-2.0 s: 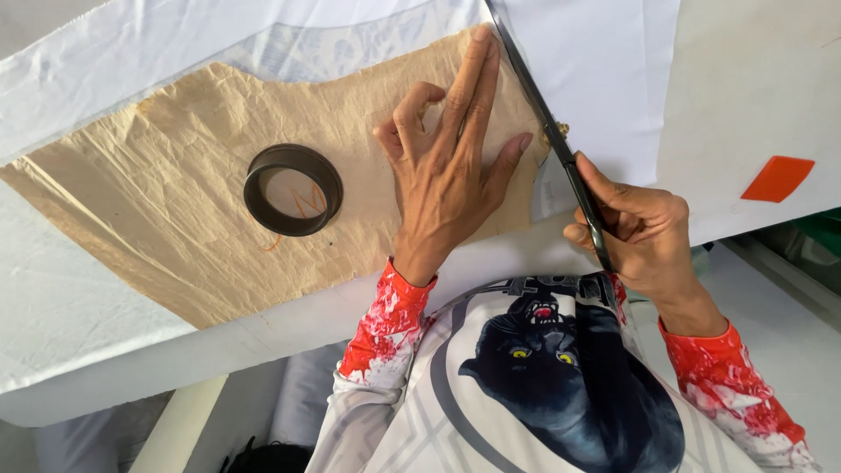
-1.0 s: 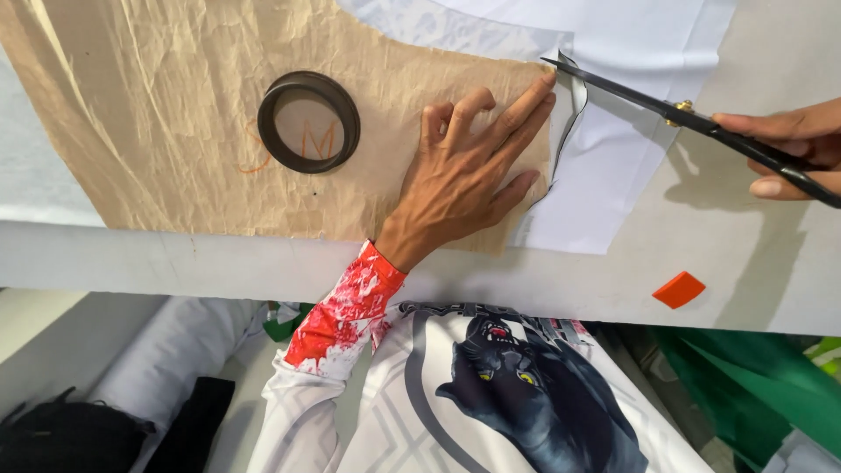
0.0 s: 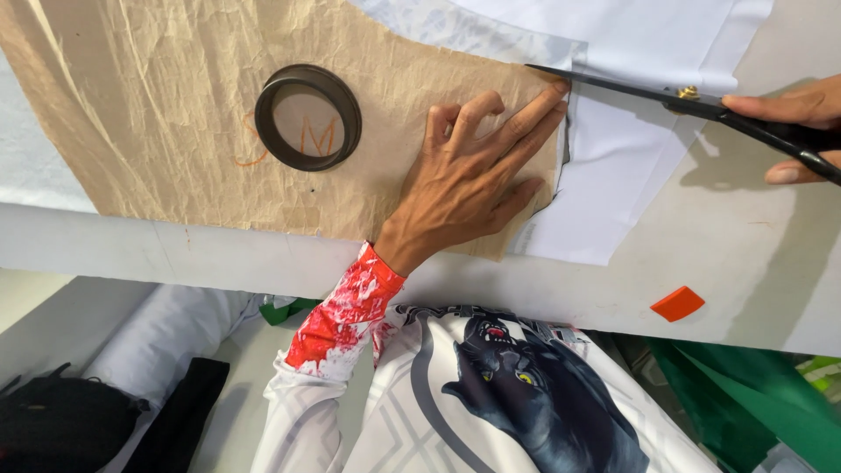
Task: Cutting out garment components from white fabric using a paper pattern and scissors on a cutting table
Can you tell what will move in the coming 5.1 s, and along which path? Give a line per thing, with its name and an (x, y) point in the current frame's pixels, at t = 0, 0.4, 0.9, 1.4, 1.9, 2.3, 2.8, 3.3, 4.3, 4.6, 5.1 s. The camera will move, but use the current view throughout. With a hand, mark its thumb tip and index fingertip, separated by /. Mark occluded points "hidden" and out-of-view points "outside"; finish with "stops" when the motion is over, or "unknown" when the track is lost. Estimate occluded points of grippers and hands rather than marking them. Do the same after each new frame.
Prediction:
black tailor's scissors: (687, 102) (674, 95) (649, 89) (634, 95) (631, 97) (616, 96) (598, 92) (583, 93) (581, 105) (568, 110) (534, 111)
left hand: (535, 177)/(559, 106) (535, 176)/(559, 105) (537, 176)/(554, 107) (489, 148)/(481, 96) (475, 147)/(474, 108) (475, 147)/(474, 113) (471, 145)/(473, 113) (468, 150)/(472, 121) (318, 67)/(302, 19) stops
right hand: (767, 178)/(726, 98) (759, 171)/(720, 87) (739, 164)/(683, 83) (720, 171)/(672, 89) (713, 175)/(669, 90) (694, 172)/(655, 91) (676, 170)/(638, 90) (658, 172)/(624, 93) (649, 192)/(621, 105) (622, 201)/(607, 113) (570, 211)/(571, 125)

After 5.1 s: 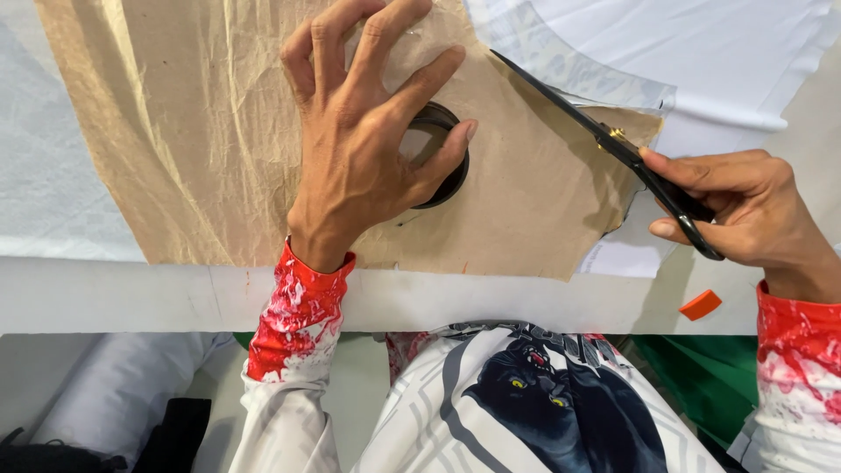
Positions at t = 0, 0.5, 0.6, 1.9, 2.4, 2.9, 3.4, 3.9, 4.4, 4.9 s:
black tailor's scissors: (612, 142) (596, 144) (595, 144) (536, 160) (525, 150) (517, 141) (517, 125) (592, 114) (623, 47) (612, 28)
left hand: (477, 111)/(461, 58) (475, 109)/(459, 59) (475, 108)/(458, 55) (479, 108)/(464, 46) (478, 107)/(464, 46) (477, 111)/(456, 17) (480, 112)/(455, 21) (309, 174)/(245, 113) (108, 299)/(37, 316) (142, 267)/(30, 316)
right hand: (652, 234)/(652, 155) (623, 237)/(628, 160) (619, 237)/(626, 159) (531, 253)/(561, 182) (515, 247)/(548, 178) (507, 238)/(539, 171) (513, 228)/(542, 157) (646, 217)/(636, 138) (703, 135)/(666, 53) (694, 109)/(656, 28)

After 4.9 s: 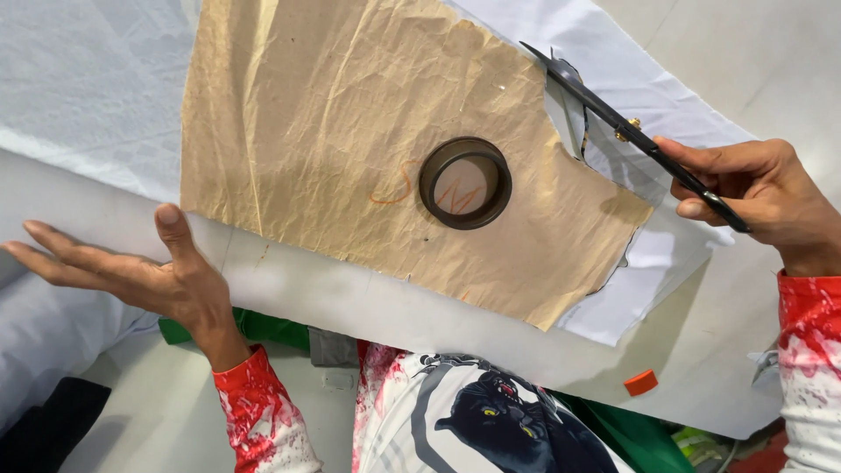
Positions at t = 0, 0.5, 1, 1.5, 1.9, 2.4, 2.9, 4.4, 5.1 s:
black tailor's scissors: (629, 133) (625, 114) (602, 94) (578, 77) (563, 65) (541, 40) (508, 19) outside outside
left hand: (164, 209)/(24, 224) (199, 200)/(32, 219) (203, 198)/(32, 221) (208, 198)/(29, 219) (207, 198)/(22, 218) (211, 195)/(19, 216) (206, 195)/(3, 213) (187, 193)/outside (184, 192)/outside
right hand: (678, 211)/(660, 143) (684, 195)/(663, 124) (664, 177)/(637, 104) (640, 165)/(613, 86) (625, 153)/(599, 75) (607, 128)/(578, 49) (573, 110)/(547, 29) (446, 25)/outside outside

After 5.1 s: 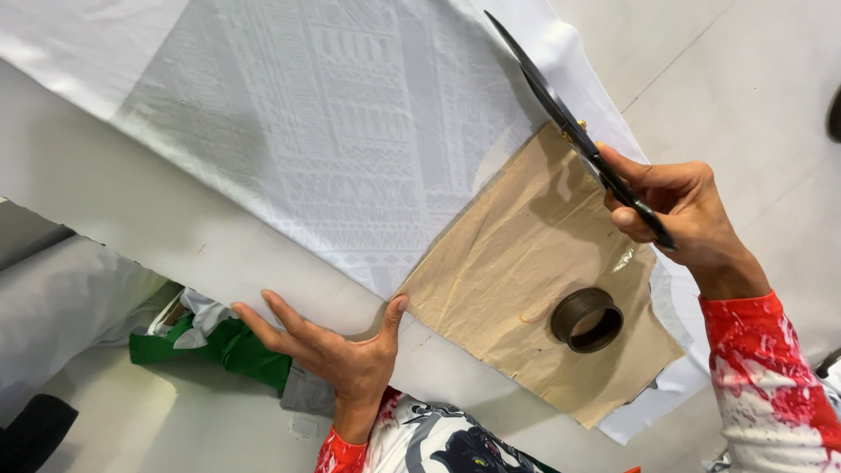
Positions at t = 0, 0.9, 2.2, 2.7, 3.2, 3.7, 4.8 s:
black tailor's scissors: (578, 135) (626, 173) (548, 104) (523, 69) (511, 41) (497, 20) outside
left hand: (403, 301)/(267, 296) (381, 312)/(260, 300) outside outside outside outside (3, 131)/outside
right hand: (614, 218)/(598, 150) (664, 257)/(649, 192) (588, 186)/(566, 123) (560, 160)/(547, 91) (555, 129)/(535, 62) (539, 110)/(524, 42) (519, 89)/(509, 14)

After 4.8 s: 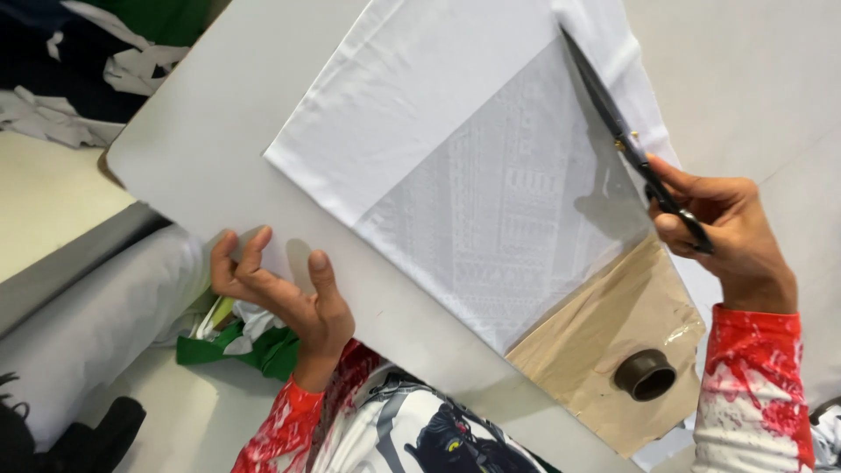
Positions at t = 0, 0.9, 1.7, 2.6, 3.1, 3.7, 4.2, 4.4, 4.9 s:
black tailor's scissors: (628, 145) (444, 415) (283, 297) (298, 271) (320, 252) (354, 222) (379, 202) (381, 189) (406, 167)
left hand: (312, 253)/(273, 236) (227, 213)/(225, 174) (307, 191)/(362, 91) (305, 191)/(361, 84) (309, 189)/(361, 83) (310, 185)/(362, 79) (314, 185)/(366, 79) stops
right hand: (656, 228)/(644, 163) outside/(464, 428) (215, 385)/(265, 310) (226, 351)/(287, 291) (258, 333)/(309, 275) (297, 298)/(345, 245) (323, 274)/(363, 228) (313, 256)/(367, 219) (338, 232)/(390, 200)

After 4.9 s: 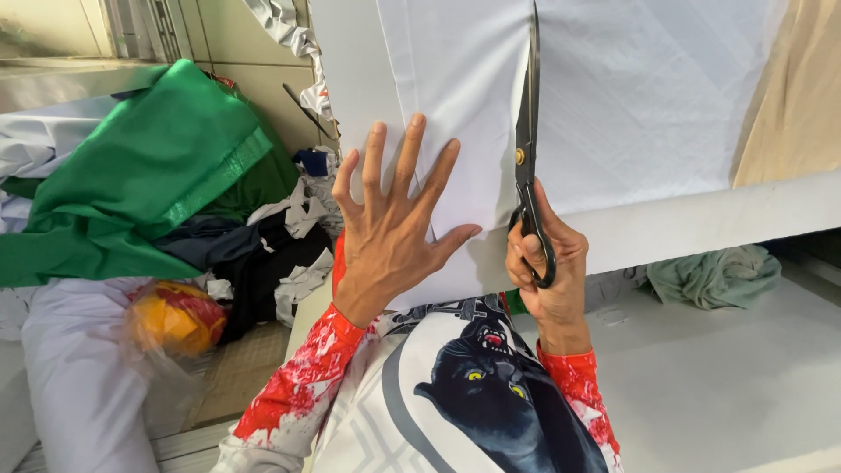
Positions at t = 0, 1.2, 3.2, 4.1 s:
black tailor's scissors: (524, 156) (533, 107) outside outside
long white fabric offcut: (463, 92) (463, 92) outside outside
left hand: (486, 224)/(453, 142) (482, 220)/(453, 139) outside outside
right hand: (527, 241)/(533, 183) (550, 193)/(543, 139) outside outside

